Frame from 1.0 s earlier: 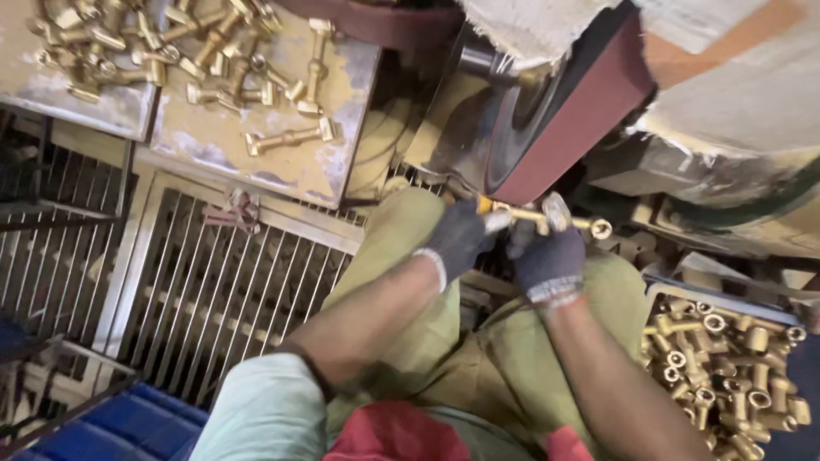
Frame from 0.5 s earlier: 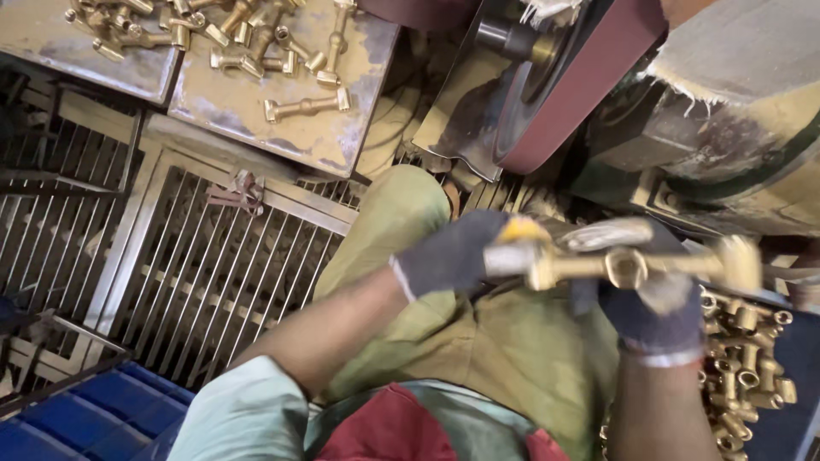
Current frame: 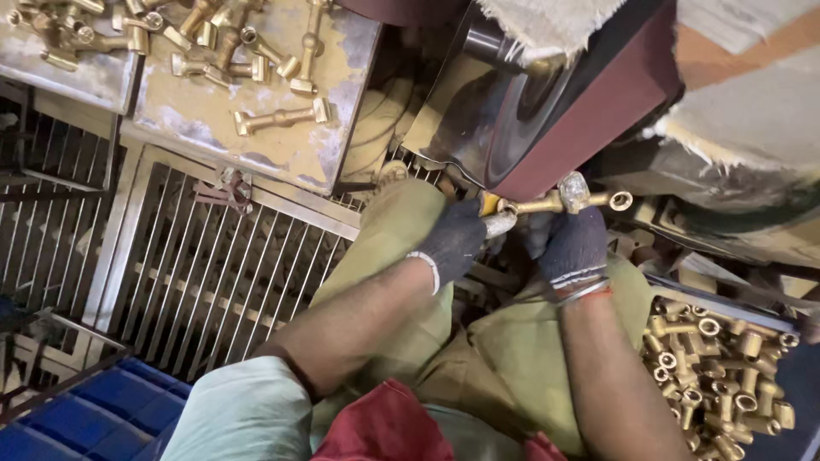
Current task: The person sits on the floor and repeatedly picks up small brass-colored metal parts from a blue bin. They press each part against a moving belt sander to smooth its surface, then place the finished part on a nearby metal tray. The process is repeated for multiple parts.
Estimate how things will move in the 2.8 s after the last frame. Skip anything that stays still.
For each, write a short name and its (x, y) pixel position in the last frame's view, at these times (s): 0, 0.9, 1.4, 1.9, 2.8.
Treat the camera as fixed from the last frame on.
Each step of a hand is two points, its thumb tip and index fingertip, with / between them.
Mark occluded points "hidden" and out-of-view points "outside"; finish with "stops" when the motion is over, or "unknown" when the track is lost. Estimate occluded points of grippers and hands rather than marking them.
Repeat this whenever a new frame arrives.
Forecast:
brass pipe fitting: (564, 201) (566, 239) (518, 348) (515, 281) (496, 231)
left hand: (513, 215)/(513, 219) (519, 231)/(522, 219) (510, 327)/(534, 284) (519, 283)/(528, 245) (500, 197)/(508, 202)
right hand: (575, 179)/(557, 188) (588, 216)/(551, 217) (491, 381)/(486, 340) (478, 305)/(486, 276) (481, 231)/(475, 217)

